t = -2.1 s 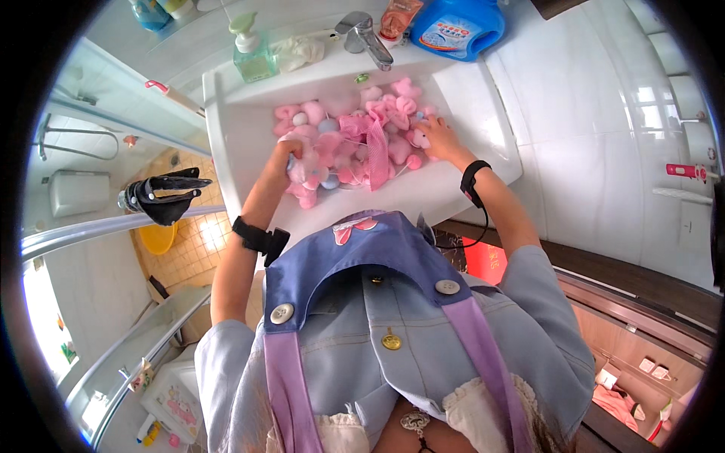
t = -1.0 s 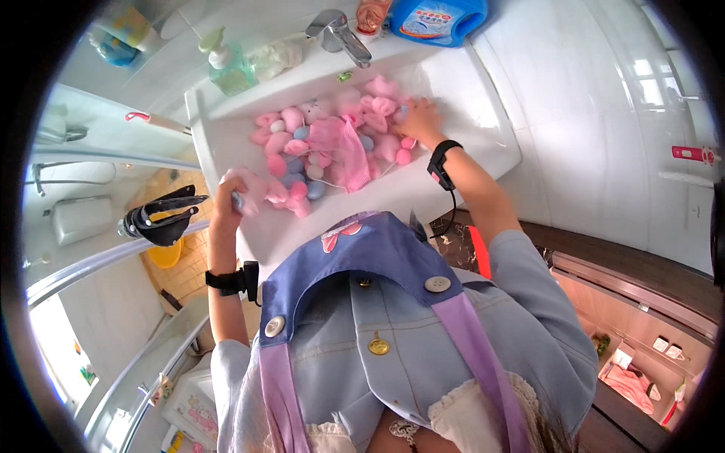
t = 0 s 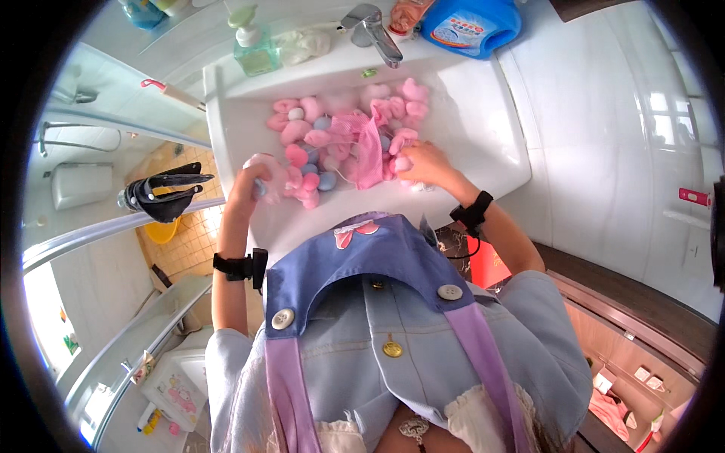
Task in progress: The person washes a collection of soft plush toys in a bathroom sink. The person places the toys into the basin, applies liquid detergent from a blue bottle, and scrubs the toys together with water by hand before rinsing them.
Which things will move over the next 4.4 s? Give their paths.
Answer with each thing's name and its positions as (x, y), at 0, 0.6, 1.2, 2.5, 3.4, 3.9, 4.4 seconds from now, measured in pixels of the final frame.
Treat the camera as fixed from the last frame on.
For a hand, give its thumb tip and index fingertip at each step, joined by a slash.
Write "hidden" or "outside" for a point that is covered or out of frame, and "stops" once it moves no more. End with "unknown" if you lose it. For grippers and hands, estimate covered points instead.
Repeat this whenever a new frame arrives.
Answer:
pink plush toy with blue patch: (278, 181) (280, 183) (298, 189) (325, 188) (323, 185) (326, 169) (323, 169)
pink plush toy with pom-poms: (404, 156) (394, 153) (408, 142) stops
pink smiling plush toy: hidden hidden (344, 147) (344, 147) (344, 147) (344, 147) (380, 139)
pink cloth: (361, 147) (361, 147) (359, 141) (377, 124) (379, 142) (381, 143) (371, 135)
left hand: (261, 170)/(270, 159) (267, 171)/(274, 170) (286, 182)/(292, 176) (337, 175)/(346, 137) (342, 199)/(338, 143) (344, 172)/(351, 143) (345, 162)/(361, 111)
right hand: (402, 166)/(406, 150) (387, 171)/(391, 159) (373, 98)/(378, 83) (418, 117)/(418, 116) (373, 131)/(367, 123) (392, 140)/(389, 133) (382, 167)/(371, 115)

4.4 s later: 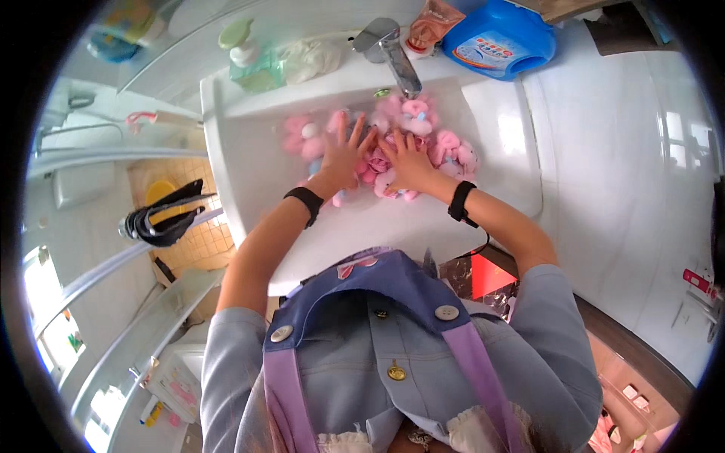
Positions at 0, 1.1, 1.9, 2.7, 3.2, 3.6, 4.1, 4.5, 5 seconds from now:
pink plush toy with blue patch: (331, 187) (350, 189) (355, 176) hidden hidden hidden hidden hidden hidden
pink plush toy with pom-poms: (454, 156) (450, 171) (441, 169) (448, 150) (445, 140) (447, 163) stops
pink smiling plush toy: (394, 182) (384, 171) stops
pink cloth: (383, 156) (398, 137) (392, 134) (394, 139) (393, 130) (387, 140) (388, 128) (397, 129) (397, 129)
pink plush toy with long ears: (312, 136) (318, 138) (321, 125) (309, 131) (318, 128) stops
left hand: (355, 180)/(375, 128) (359, 185)/(370, 134) (359, 142)/(374, 114) (351, 154)/(374, 129) (367, 137)/(371, 127) (379, 171)/(374, 112) (378, 129)/(375, 108) (373, 155)/(375, 124) (344, 186)/(354, 158)
right hand: (392, 187)/(385, 133) (439, 153)/(415, 113) (413, 131)/(406, 118) (430, 161)/(419, 137) (421, 150)/(419, 135) (402, 161)/(388, 110) (389, 123)/(385, 107) (415, 113)/(416, 95) (523, 62)/(541, 57)

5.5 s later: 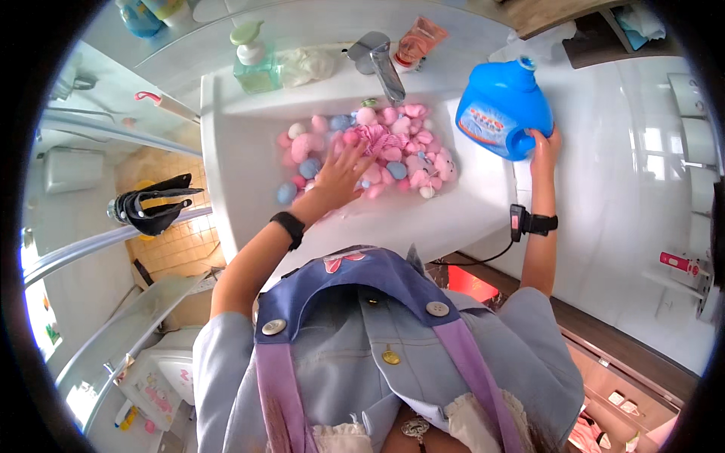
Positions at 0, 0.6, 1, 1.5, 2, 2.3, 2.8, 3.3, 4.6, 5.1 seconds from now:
blue detergent bottle: (503, 110) (485, 169) (454, 162) (429, 144) (445, 142) (455, 144) (456, 140) (420, 167) (406, 167) (432, 175)
left hand: (360, 189)/(373, 156) (352, 202)/(366, 181) (337, 184)/(344, 173) (349, 146)/(372, 141) (359, 128)/(385, 128) (365, 128)/(392, 132) (363, 122)/(390, 122) (320, 94)/(354, 70) (334, 41)/(379, 63) (363, 72)/(393, 71)
right hand: (534, 124)/(538, 114) (518, 151)/(515, 135) (488, 132)/(477, 118) (458, 108)/(437, 97) (477, 103)/(458, 93) (484, 104)/(466, 95) (497, 104)/(476, 90) (471, 149)/(471, 137) (443, 168)/(451, 148) (477, 177)/(483, 160)

